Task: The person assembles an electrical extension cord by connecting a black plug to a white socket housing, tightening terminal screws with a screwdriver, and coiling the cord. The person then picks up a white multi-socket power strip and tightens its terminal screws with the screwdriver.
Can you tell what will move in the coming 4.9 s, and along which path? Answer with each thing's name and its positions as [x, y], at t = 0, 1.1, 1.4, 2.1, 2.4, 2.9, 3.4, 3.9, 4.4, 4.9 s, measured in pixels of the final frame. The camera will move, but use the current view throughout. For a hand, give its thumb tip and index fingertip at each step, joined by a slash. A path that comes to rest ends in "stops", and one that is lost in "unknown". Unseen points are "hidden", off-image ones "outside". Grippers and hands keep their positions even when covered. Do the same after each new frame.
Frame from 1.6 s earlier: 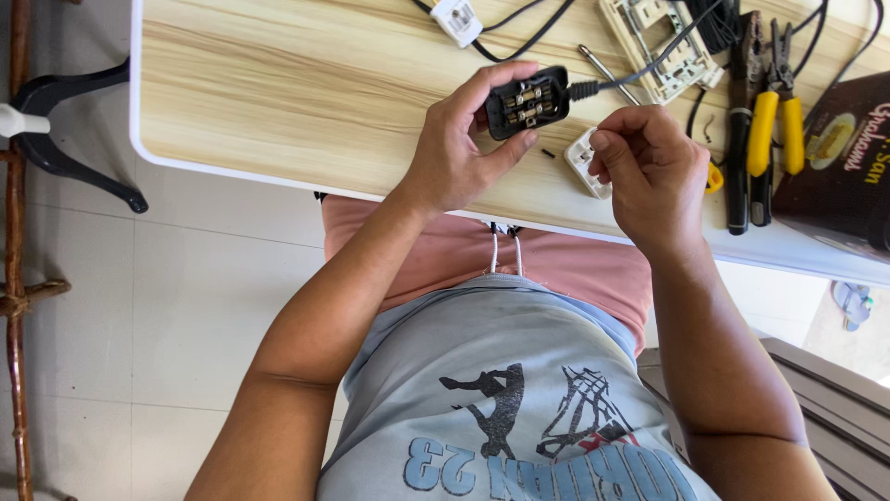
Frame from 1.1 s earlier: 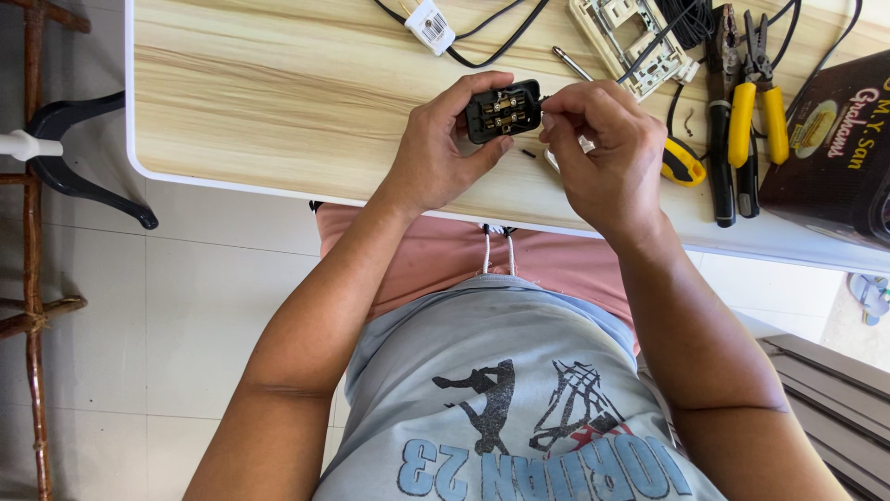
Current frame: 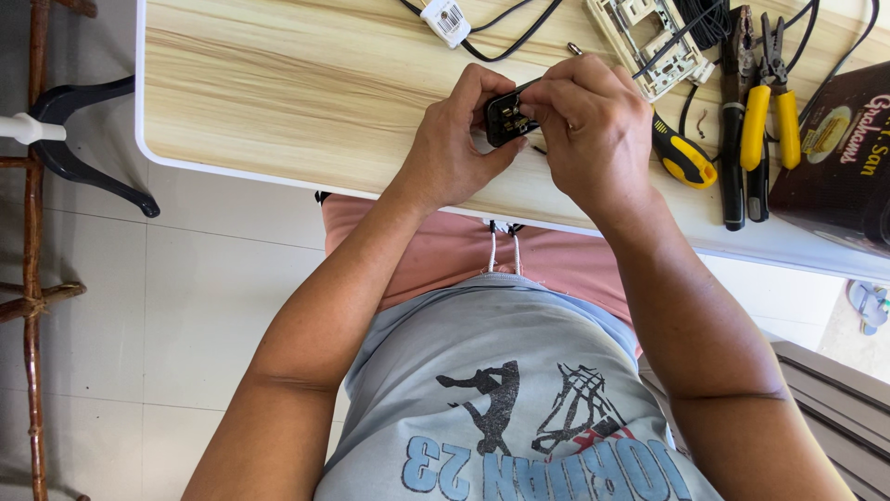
black socket base with cord: [512, 116] [501, 103] [476, 109] [479, 111] [479, 110] [479, 110] [480, 107] [480, 107] [514, 106] [525, 97]
left hand: [525, 143]/[506, 89] [514, 131]/[491, 75] [487, 139]/[456, 89] [486, 141]/[458, 92] [491, 144]/[459, 86] [479, 138]/[459, 88] [480, 137]/[466, 87] [480, 137]/[462, 89] [520, 133]/[494, 76] [522, 128]/[510, 74]
right hand: [536, 102]/[531, 102] [534, 175]/[531, 169] [550, 155]/[549, 153] [547, 148]/[551, 119] stops

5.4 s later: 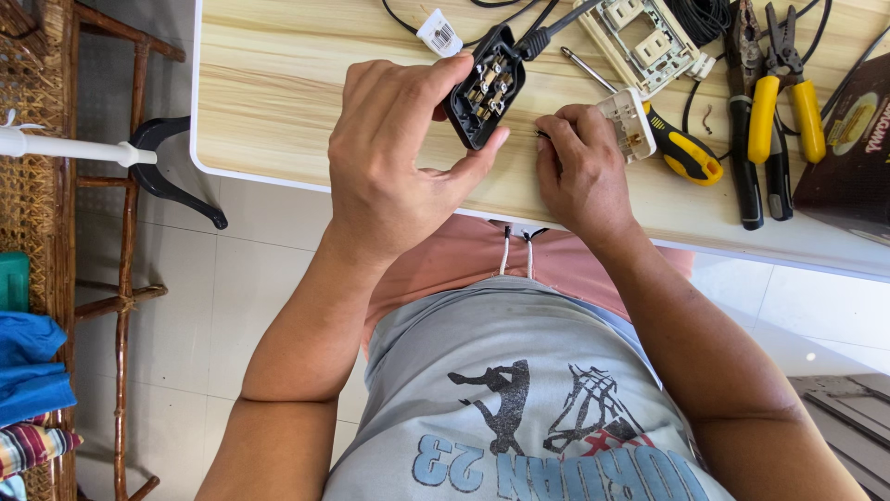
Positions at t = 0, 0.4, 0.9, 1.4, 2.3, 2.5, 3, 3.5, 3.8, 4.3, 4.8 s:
black socket base with cord: [487, 88] [487, 86] [486, 85] [485, 86] [480, 99] [476, 110] [480, 117] [482, 111] [482, 113] [477, 115] [470, 118]
left hand: [496, 128]/[467, 57] [505, 134]/[458, 60] [503, 132]/[461, 60] [503, 131]/[462, 63] [499, 142]/[453, 68] [497, 151]/[449, 78] [493, 162]/[449, 80] [493, 162]/[458, 69] [480, 148]/[457, 85] [469, 135]/[454, 89] [476, 125]/[445, 100]
right hand: [544, 143]/[541, 123] [545, 143]/[541, 125] [543, 144]/[540, 124] [543, 142]/[540, 122] [549, 138]/[549, 117] [582, 117]/[588, 95] [541, 99]/[544, 83] [553, 105]/[550, 82] [546, 113]/[553, 92] [537, 138]/[550, 120] [526, 156]/[543, 129]

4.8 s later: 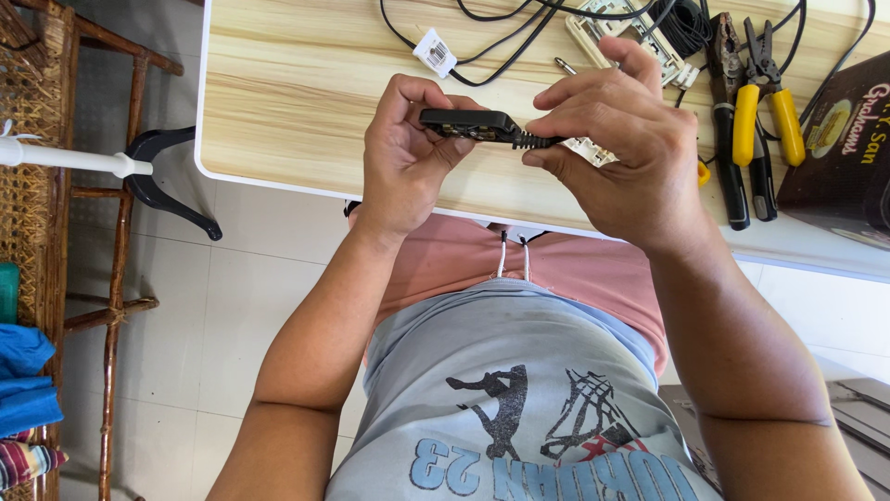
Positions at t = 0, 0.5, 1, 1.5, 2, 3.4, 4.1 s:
black socket base with cord: [469, 125] [468, 137] [469, 146] [473, 138] [485, 139] [455, 130] [464, 122]
left hand: [474, 132]/[445, 109] [472, 137]/[442, 125] [460, 141]/[445, 135] [477, 150]/[464, 127] [481, 161]/[475, 125] [461, 160]/[472, 127] [457, 153]/[476, 123]
right hand: [523, 161]/[539, 135] [524, 165]/[540, 149] [531, 159]/[543, 144] [530, 149]/[542, 132] [539, 138]/[547, 122] [490, 123]/[496, 113] [547, 131]/[549, 102]

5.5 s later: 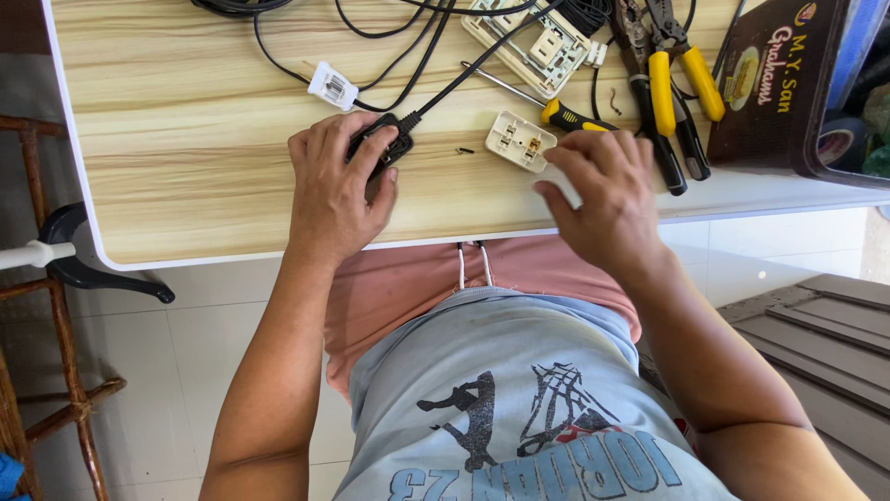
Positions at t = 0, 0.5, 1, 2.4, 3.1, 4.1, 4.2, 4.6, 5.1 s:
white socket cover: [521, 142] [524, 151] [505, 159] [377, 126] [386, 136] [391, 72] [398, 74] [385, 123] [385, 138]
left hand: [391, 172]/[391, 131] [403, 179]/[368, 123] [404, 176]/[370, 122] [387, 155]/[340, 112] [392, 167]/[356, 115] [402, 177]/[315, 85] [403, 177]/[316, 85] [395, 173]/[315, 83] [400, 170]/[346, 97]
right hand: [543, 183]/[550, 155] [536, 180]/[542, 167] [518, 186]/[550, 115] [425, 137]/[397, 91] [425, 146]/[386, 108] [435, 87]/[394, 64] [441, 83]/[394, 63] [427, 140]/[400, 88] [425, 149]/[394, 114]

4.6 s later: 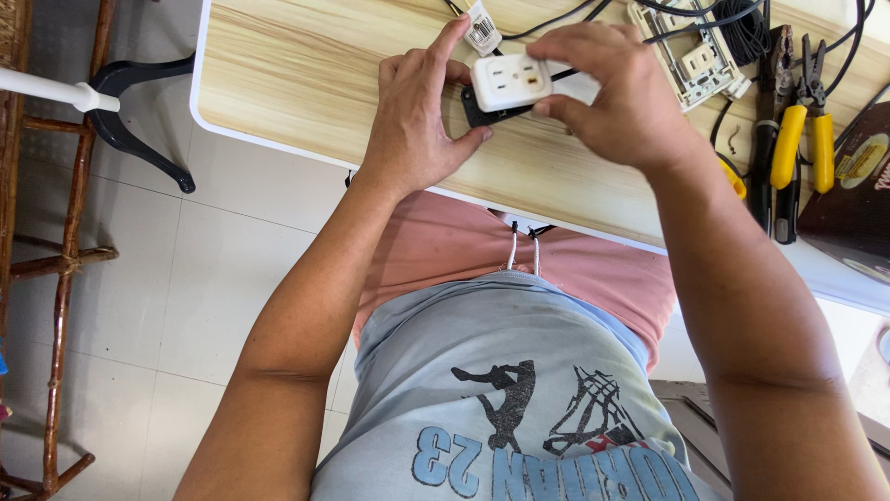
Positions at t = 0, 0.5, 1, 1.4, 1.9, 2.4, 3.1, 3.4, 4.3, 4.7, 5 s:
white socket cover: [510, 81] [501, 97] [502, 97] [501, 94] [506, 101] [506, 107] [493, 109] [497, 109] [507, 104] stops
yellow and black screwdriver: [731, 174] [731, 174] [731, 174] [731, 174] [731, 174] [731, 174] [731, 174] [731, 174] [731, 174] [686, 143] [725, 143]
left hand: [486, 137]/[462, 14] [494, 135]/[481, 40] [493, 133]/[481, 86] [497, 129]/[484, 76] [503, 130]/[494, 64] [503, 139]/[492, 67] [503, 141]/[488, 62] [503, 141]/[489, 59] [503, 137]/[501, 110] stops
right hand: [540, 113]/[539, 50] [529, 122]/[519, 75] [529, 121]/[516, 71] [558, 91]/[546, 69] [548, 100]/[549, 94] [572, 137]/[575, 129] [509, 103]/[513, 102] [509, 98]/[518, 90] [592, 120]/[599, 112] [673, 180]/[704, 146] [743, 167]/[764, 133]

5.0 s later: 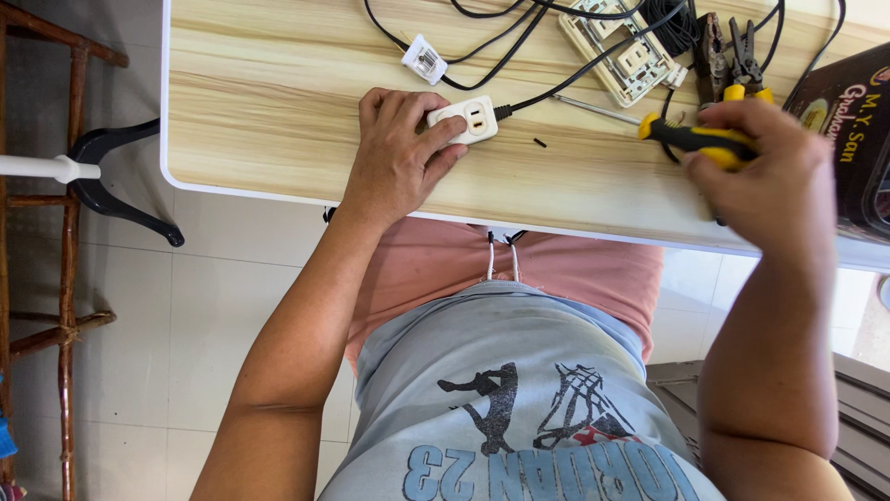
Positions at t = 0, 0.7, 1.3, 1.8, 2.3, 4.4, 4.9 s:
yellow and black screwdriver: [670, 134] [535, 61] [499, 58] [478, 61] [451, 66] hidden hidden
left hand: [465, 152]/[461, 128] [463, 150]/[440, 93] [465, 148]/[462, 104] [461, 148]/[453, 109] stops
right hand: [696, 152]/[709, 118] [582, 55]/[603, 4] [539, 57]/[562, 1] unknown

